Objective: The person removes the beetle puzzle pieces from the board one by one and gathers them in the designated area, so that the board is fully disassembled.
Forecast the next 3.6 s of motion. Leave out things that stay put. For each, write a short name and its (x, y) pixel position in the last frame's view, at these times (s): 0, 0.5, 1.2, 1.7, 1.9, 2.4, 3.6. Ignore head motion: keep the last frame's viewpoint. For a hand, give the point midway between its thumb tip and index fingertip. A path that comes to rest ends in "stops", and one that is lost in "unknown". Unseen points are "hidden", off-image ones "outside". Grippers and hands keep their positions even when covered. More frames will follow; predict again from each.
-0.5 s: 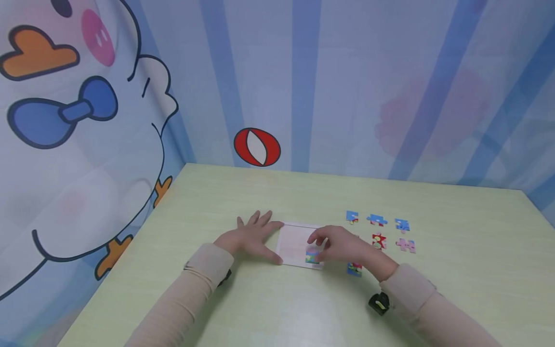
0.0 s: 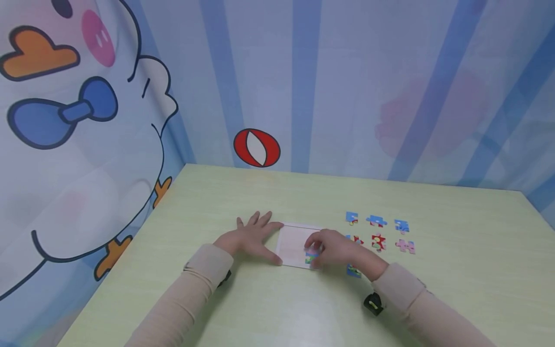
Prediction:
pink, blue and green puzzle corner piece: (312, 256) (312, 257) (311, 256) (312, 256) (313, 256) (344, 258) (405, 273)
right hand: (305, 251) (305, 253) (307, 250) (307, 246) (309, 246) (337, 248) (393, 261)

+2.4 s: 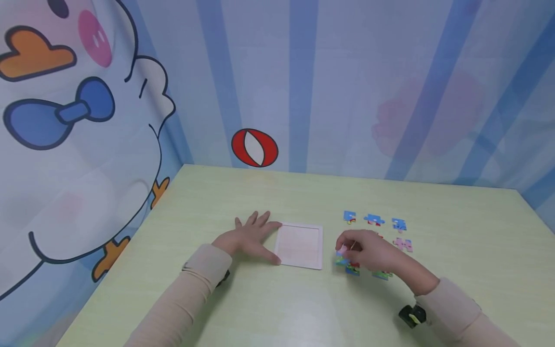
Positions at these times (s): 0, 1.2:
pink, blue and green puzzle corner piece: (343, 256) (403, 271)
right hand: (335, 247) (391, 260)

